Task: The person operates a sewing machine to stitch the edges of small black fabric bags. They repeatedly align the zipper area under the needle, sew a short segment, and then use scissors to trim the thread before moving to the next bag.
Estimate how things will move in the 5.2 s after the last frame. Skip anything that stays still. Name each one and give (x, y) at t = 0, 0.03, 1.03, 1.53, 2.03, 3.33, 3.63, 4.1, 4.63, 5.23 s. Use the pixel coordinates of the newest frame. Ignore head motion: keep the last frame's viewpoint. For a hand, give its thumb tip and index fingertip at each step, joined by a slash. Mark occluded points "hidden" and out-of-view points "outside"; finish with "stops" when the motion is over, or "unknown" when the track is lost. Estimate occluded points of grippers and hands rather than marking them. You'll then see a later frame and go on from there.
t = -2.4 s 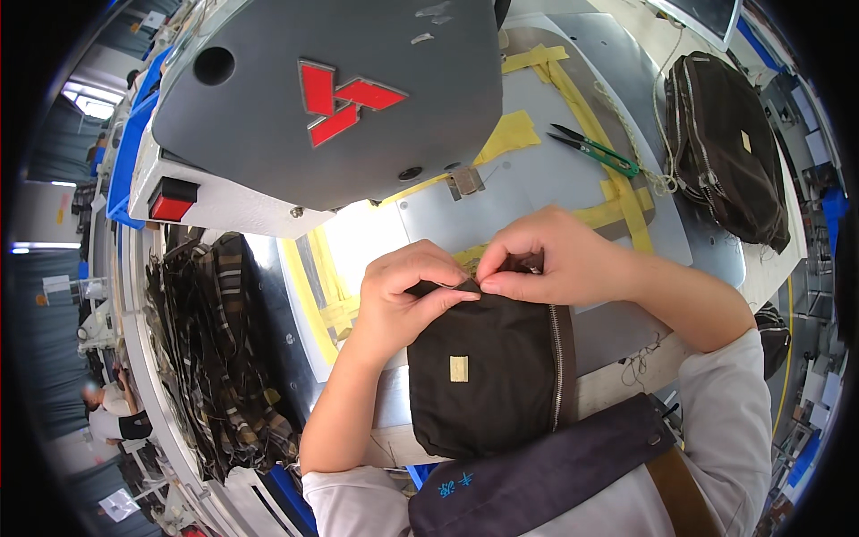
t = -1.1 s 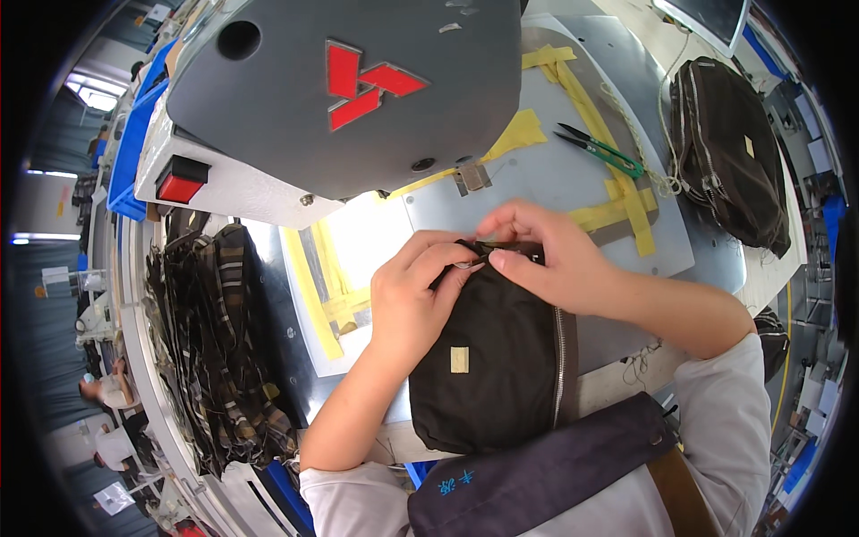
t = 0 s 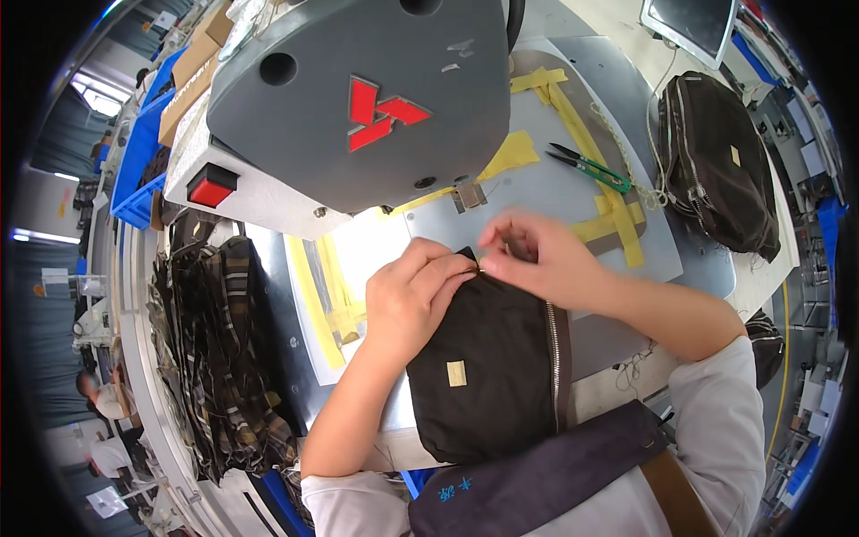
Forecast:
right hand: (485, 268)/(486, 260) (484, 265)/(485, 259) (492, 271)/(494, 267) (491, 251)/(490, 251) (487, 274)/(485, 267) (481, 258)/(478, 254) (481, 268)/(478, 262) (483, 266)/(481, 260) (482, 271)/(487, 265) (481, 274)/(485, 266)

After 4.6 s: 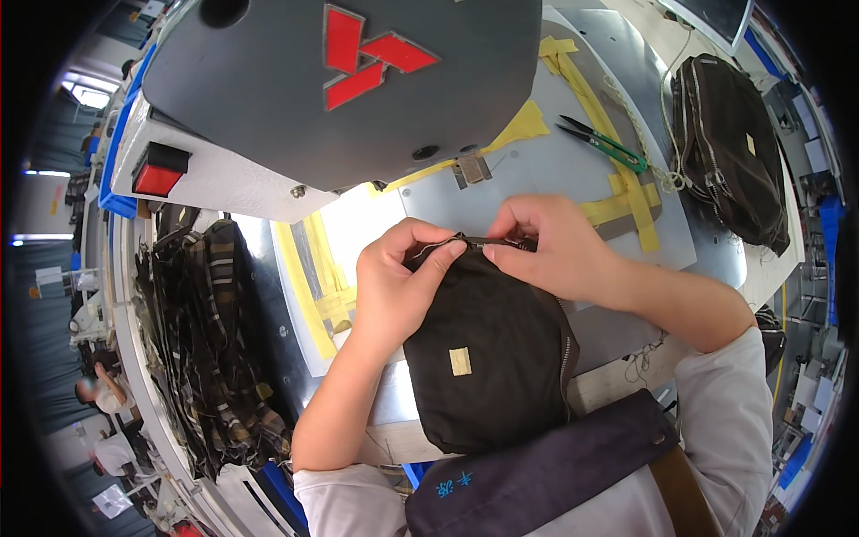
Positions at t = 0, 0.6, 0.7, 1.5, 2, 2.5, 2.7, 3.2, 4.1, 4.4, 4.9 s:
black zippered fabric bag: (489, 345) (492, 347) (495, 347) (492, 342) (494, 339) (500, 330) (509, 323) (518, 300) (515, 293) stops
left hand: (456, 246)/(447, 240) (469, 256)/(460, 248) (470, 257)/(461, 249) (463, 250)/(456, 243) (463, 244)/(456, 237) (461, 225)/(454, 218) (464, 215)/(454, 212) (459, 194)/(446, 192) (457, 173)/(444, 161) (453, 167)/(435, 158) (455, 205)/(447, 184)
right hand: (488, 253)/(493, 246) (487, 256)/(491, 248) (486, 253)/(489, 245) (490, 254)/(494, 246) (488, 247)/(496, 235) (501, 225)/(501, 211) (500, 208)/(502, 199) (497, 179)/(497, 168) (504, 185)/(484, 176) (499, 190)/(477, 179) (496, 195)/(475, 181)

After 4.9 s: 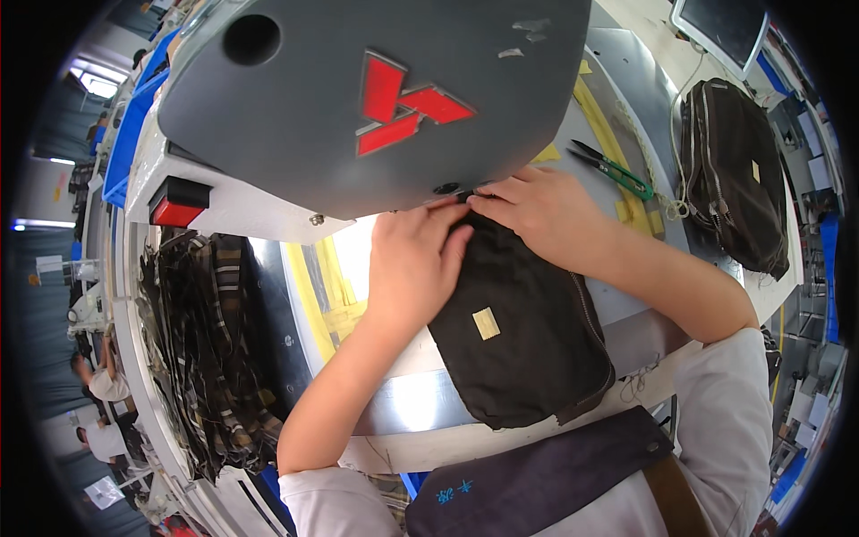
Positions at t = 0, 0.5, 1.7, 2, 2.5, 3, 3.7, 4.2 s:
left hand: (462, 227)/(454, 205) (473, 260)/(467, 215) stops
right hand: (502, 218)/(483, 203) (503, 192)/(504, 180) (505, 195)/(500, 195) (504, 187)/(500, 185) (503, 187)/(499, 183) (506, 197)/(506, 181) (506, 193)/(503, 177) (508, 194)/(501, 192)

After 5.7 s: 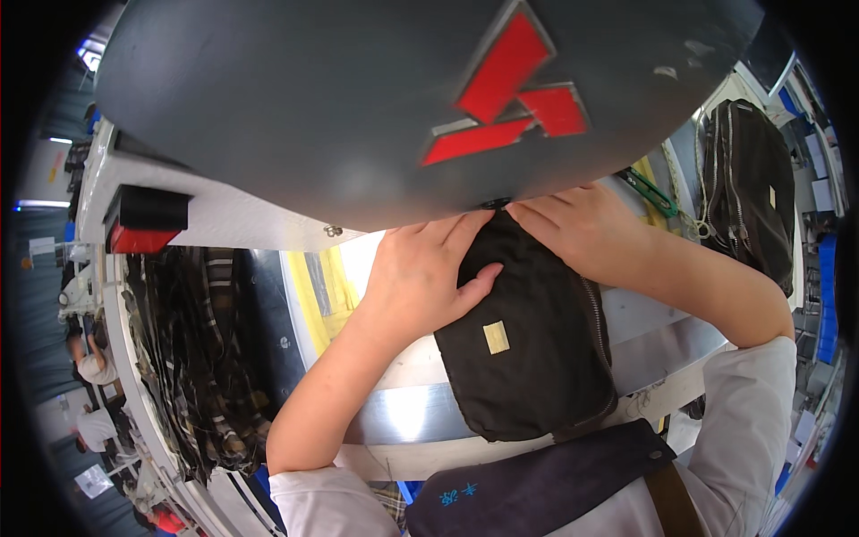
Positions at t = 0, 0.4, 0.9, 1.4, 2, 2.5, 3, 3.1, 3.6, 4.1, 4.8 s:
left hand: (485, 267)/(485, 213) (480, 262)/(481, 209) (477, 250)/(476, 202) (481, 249)/(473, 200) (483, 242)/(473, 193) (485, 245)/(471, 200) (485, 257)/(487, 208) (488, 260)/(489, 210) (487, 260)/(489, 213) (488, 257)/(488, 210) (481, 235)/(479, 193)
right hand: (544, 234)/(522, 203) (545, 230)/(522, 198) (541, 222)/(526, 193) (538, 218)/(527, 194) (535, 208)/(524, 188) (536, 213)/(523, 189) (543, 226)/(525, 198) (546, 229)/(525, 200) (545, 232)/(524, 204) (545, 230)/(523, 199) (542, 209)/(527, 184)

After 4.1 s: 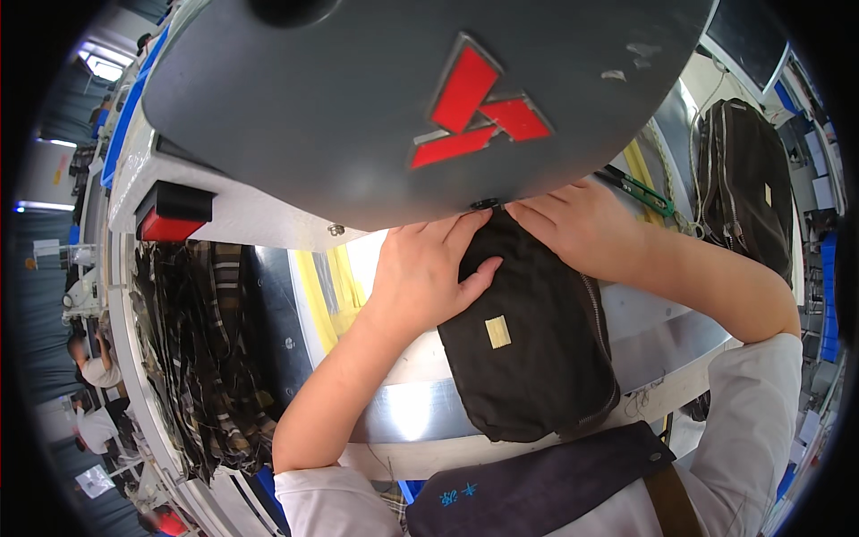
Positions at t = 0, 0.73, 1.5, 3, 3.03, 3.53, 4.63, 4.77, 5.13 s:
black zippered fabric bag: (529, 322) (525, 311) (526, 311) (497, 386) (497, 387) (491, 385) (516, 399) stops
green thread snips: (635, 188) (635, 188) (635, 188) (625, 203) (622, 197) (533, 244) (587, 199) stops
left hand: (486, 262)/(485, 215) (479, 240)/(476, 200) (479, 240)/(474, 199) (482, 313)/(478, 286) (483, 311)/(479, 285) (480, 308)/(481, 295) (497, 325)/(491, 324) stops
right hand: (540, 234)/(518, 204) (537, 214)/(522, 190) (534, 213)/(514, 185) (611, 235)/(602, 207) (624, 207)/(615, 178) (535, 255)/(543, 232) (523, 305)/(527, 308) (528, 301)/(523, 304) (529, 299)/(525, 303)

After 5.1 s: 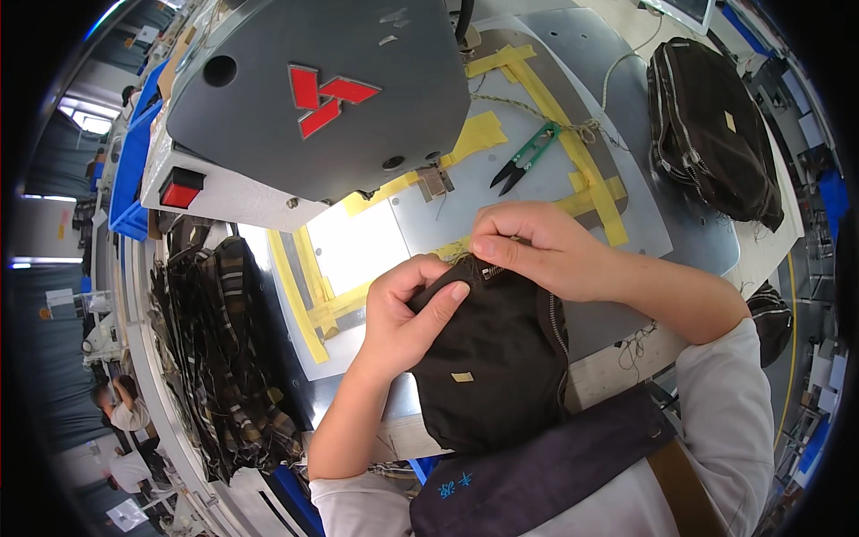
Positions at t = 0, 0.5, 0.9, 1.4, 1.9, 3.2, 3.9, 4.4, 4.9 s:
black zippered fabric bag: (490, 353) (488, 352) (487, 352) (513, 329) (512, 325) (470, 306) (508, 317) (507, 322) (504, 329)
green thread snips: (526, 157) (526, 157) (526, 157) (526, 157) (526, 157) (550, 131) (559, 127) stops
left hand: (462, 287)/(455, 286) (455, 278)/(449, 275) (446, 277)/(442, 270) (481, 351)/(475, 372) (482, 347)/(475, 353) (426, 202)/(426, 187) (460, 242)/(453, 236) (458, 244)/(451, 235) (450, 246)/(445, 240)
right hand: (475, 249)/(481, 258) (477, 261)/(472, 257) (486, 269)/(472, 242) (515, 278)/(500, 257) (507, 269)/(498, 245) (530, 167)/(530, 157) (485, 211)/(476, 205) (477, 222)/(467, 221) (475, 243)/(464, 226)

